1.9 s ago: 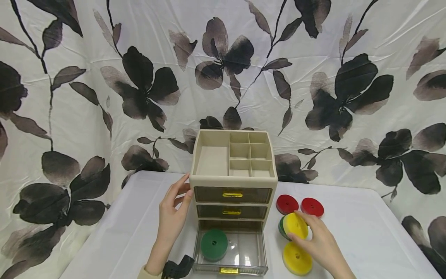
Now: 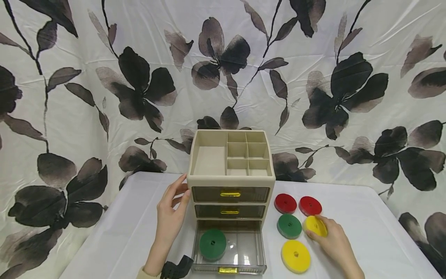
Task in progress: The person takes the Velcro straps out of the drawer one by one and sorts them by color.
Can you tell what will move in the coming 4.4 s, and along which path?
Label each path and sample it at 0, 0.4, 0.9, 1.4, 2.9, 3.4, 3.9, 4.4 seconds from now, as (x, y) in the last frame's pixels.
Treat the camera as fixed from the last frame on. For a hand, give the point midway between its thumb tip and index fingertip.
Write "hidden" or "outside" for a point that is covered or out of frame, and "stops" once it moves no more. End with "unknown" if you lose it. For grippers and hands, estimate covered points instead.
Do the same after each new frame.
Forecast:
yellow Velcro strap roll: (316, 227) (317, 228) (321, 235) (328, 247) (326, 255) stops
right hand: (303, 222) (304, 223) (308, 229) (312, 243) (308, 241) (300, 237) (275, 236) (248, 240)

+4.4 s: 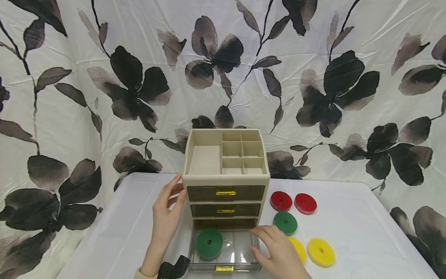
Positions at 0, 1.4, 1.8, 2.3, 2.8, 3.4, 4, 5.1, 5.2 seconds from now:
green Velcro strap roll: (209, 243) (209, 243) (214, 250) (207, 241) (206, 242) (214, 248) (225, 243) (271, 239) (276, 239)
right hand: (243, 239) (209, 249) (205, 247) (198, 240) (198, 241) (203, 245) (215, 243) (260, 239) (264, 239)

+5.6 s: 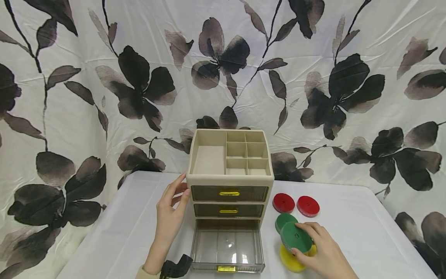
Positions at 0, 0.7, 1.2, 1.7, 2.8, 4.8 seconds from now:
green Velcro strap roll: (296, 238) (312, 230) (315, 226) stops
right hand: (283, 235) (301, 227) (304, 222) (304, 222) (307, 225) outside

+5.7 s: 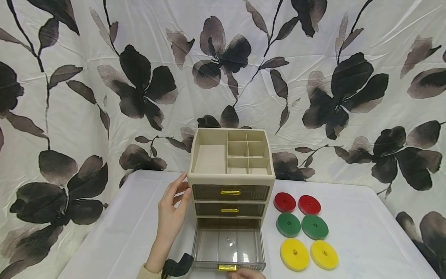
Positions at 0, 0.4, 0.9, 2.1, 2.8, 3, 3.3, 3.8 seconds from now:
clear drawer with gold handle: (229, 246) (229, 246) (229, 242) (229, 226) (229, 222) (229, 222) (229, 221) hidden
right hand: (223, 274) (222, 272) (223, 265) (223, 235) (223, 227) stops

